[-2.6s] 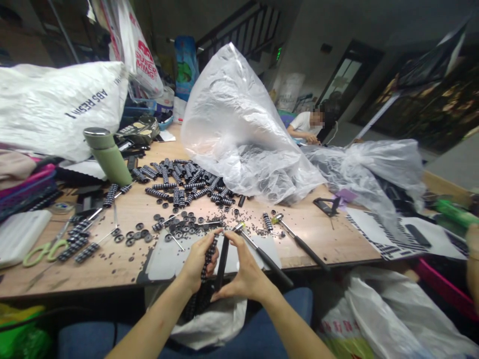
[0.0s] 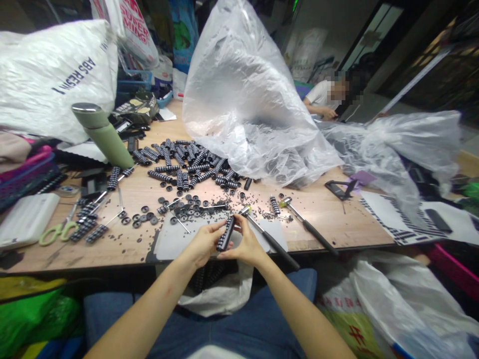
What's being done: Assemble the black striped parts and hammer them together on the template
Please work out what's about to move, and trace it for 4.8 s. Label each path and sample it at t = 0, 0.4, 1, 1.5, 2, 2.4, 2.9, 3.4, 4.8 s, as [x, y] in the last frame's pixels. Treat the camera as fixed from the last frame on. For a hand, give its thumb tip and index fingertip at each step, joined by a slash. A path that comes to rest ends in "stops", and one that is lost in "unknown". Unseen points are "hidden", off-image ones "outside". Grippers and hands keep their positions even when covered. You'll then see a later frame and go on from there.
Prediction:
small hammer with black handle: [269, 238] [269, 238] [268, 236] [265, 252] [229, 268] [260, 247] [262, 234] [258, 225] [258, 225]
black plastic roller holder: [228, 233] [231, 230] [229, 232] [229, 232] [226, 233] [230, 256] hidden hidden hidden
left hand: [230, 231]/[232, 222] [227, 233]/[231, 224] [220, 238]/[230, 229] [228, 242]/[234, 229] [239, 255]/[236, 230] [228, 260]/[235, 251] [183, 175]/[178, 170] [188, 174]/[186, 167] [201, 221]/[212, 225]
right hand: [219, 259]/[233, 216] [223, 245]/[233, 215] [269, 234]/[269, 240] [264, 251]/[263, 259] [237, 263]/[238, 270] [262, 245]/[264, 254] [263, 234]/[268, 234] [246, 190]/[242, 189] unknown

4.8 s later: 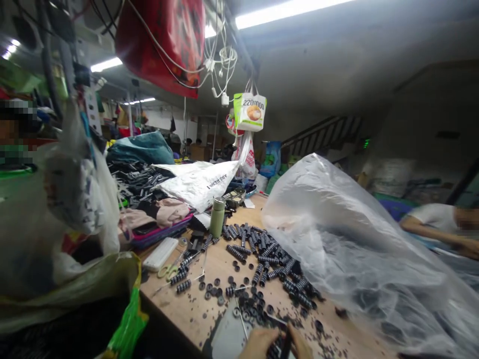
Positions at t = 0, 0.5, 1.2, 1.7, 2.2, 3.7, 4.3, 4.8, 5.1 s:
black striped roller: [275, 350] [277, 357] hidden hidden hidden outside hidden hidden hidden
black plastic roller holder: hidden hidden outside outside outside outside outside [279, 358] [274, 351]
left hand: [279, 325]/[286, 342] [283, 329]/[285, 355] outside outside outside outside outside outside outside

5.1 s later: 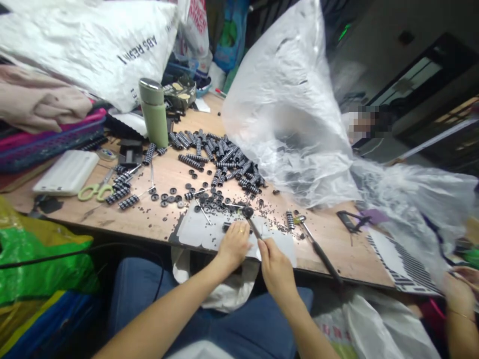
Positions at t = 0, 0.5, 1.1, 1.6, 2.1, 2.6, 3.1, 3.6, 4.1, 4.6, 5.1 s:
small hammer with black handle: [260, 239] [274, 232] [281, 238] stops
large translucent plastic bag: [292, 120] [292, 120] [314, 114] [315, 133] stops
black plastic roller holder: [231, 228] [235, 274] hidden hidden hidden hidden hidden hidden hidden hidden hidden
black striped roller: hidden hidden hidden hidden [230, 195] [233, 221] [232, 221] [244, 236] [244, 225] [237, 181] [238, 194]
black plastic roller holder: hidden hidden hidden hidden hidden hidden [245, 213] [252, 232] [262, 218] [255, 189] [255, 191]
left hand: [249, 242]/[250, 227] [244, 216]/[244, 204] [235, 169]/[240, 164] [239, 172]/[239, 165] [233, 188]/[236, 181] [247, 205]/[245, 208] [250, 212]/[241, 214] [247, 232]/[249, 228] [249, 226]/[250, 215] [238, 176]/[236, 176] [242, 179]/[244, 181]
right hand: [260, 244]/[259, 254] [276, 228]/[280, 226] [300, 161]/[299, 157] [275, 162]/[275, 159] [268, 182]/[267, 181] [273, 181]/[269, 179] [249, 229]/[251, 209] [256, 216]/[242, 222] [255, 223]/[257, 209] [241, 196]/[265, 179] [242, 202]/[265, 179]

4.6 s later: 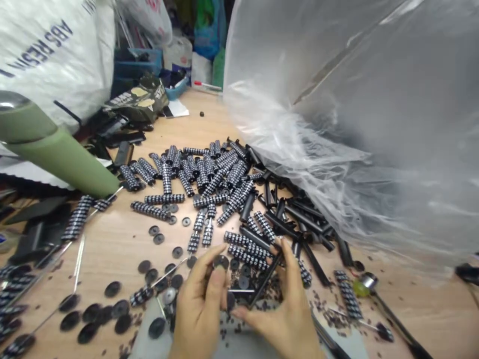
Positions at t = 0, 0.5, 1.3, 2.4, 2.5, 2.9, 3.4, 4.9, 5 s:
small hammer with black handle: [326, 339] [326, 339] [326, 339] outside outside outside outside outside outside
black striped roller: [220, 274] [224, 322] hidden hidden hidden hidden hidden hidden hidden
black plastic roller holder: [265, 279] [265, 310] hidden outside outside outside outside outside outside
left hand: [220, 265]/[222, 250] [225, 289]/[239, 262] outside outside outside outside outside outside outside
right hand: [236, 306]/[283, 245] outside/[284, 262] unknown

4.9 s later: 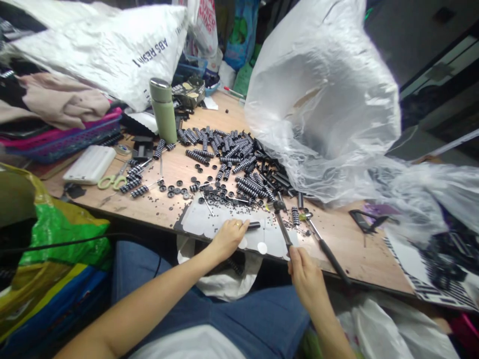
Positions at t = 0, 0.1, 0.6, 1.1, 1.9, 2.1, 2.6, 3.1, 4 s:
small hammer with black handle: [288, 243] [288, 245] [275, 247] [283, 245] [282, 227] stops
black striped roller: hidden hidden [241, 215] [238, 232] hidden hidden hidden hidden hidden
black plastic roller holder: [249, 225] [247, 226] [244, 213] [241, 229] hidden hidden hidden hidden hidden
black striped roller: hidden hidden hidden hidden hidden hidden [246, 201] [245, 227] [242, 237]
black plastic roller holder: hidden hidden hidden hidden hidden [264, 177] [259, 214] [262, 235] [251, 237]
left hand: [240, 232]/[249, 223] [240, 230]/[247, 224] [247, 218]/[248, 214] [241, 236]/[242, 233] [250, 186]/[255, 183] [250, 176]/[253, 171] [261, 209]/[254, 213] [259, 208]/[257, 211] [256, 218]/[257, 225]
right hand: [291, 249]/[290, 266] [291, 249]/[289, 267] [285, 255]/[280, 267] [285, 253]/[280, 264] [265, 185]/[259, 184] [265, 183]/[262, 184] [254, 232]/[265, 195] [250, 259]/[271, 214] [238, 259]/[258, 216]

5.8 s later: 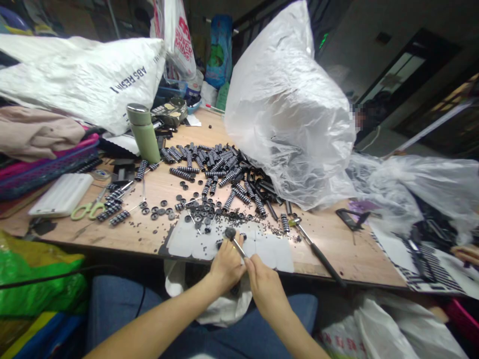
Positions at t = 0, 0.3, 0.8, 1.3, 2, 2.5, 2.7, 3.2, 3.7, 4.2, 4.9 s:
small hammer with black handle: [245, 257] [272, 244] [272, 230] [279, 245] stops
black plastic roller holder: [227, 242] [226, 262] hidden hidden hidden hidden hidden hidden hidden hidden hidden
black striped roller: hidden hidden hidden hidden [225, 223] [227, 249] [223, 245] [183, 243] [185, 243] [175, 236] [196, 233]
thin metal rod: hidden hidden hidden hidden [236, 214] [234, 245] [233, 233] [201, 229] [231, 225] hidden hidden
left hand: [243, 255]/[245, 236] [223, 270]/[235, 262] [207, 190]/[203, 190] [202, 188]/[203, 193] [209, 229]/[212, 236] [232, 247]/[234, 243] [226, 247]/[230, 241] [192, 231]/[196, 230] [198, 233]/[202, 232] [186, 225]/[191, 225] [207, 228]/[209, 217]
right hand: [248, 260]/[247, 271] [272, 246]/[274, 256] [269, 228]/[273, 228] [251, 221]/[251, 225] [234, 209]/[231, 212] [235, 245]/[230, 247] [234, 232]/[230, 231] [212, 231]/[206, 227] [237, 239]/[233, 235] [206, 224]/[203, 227] [212, 216]/[211, 217]

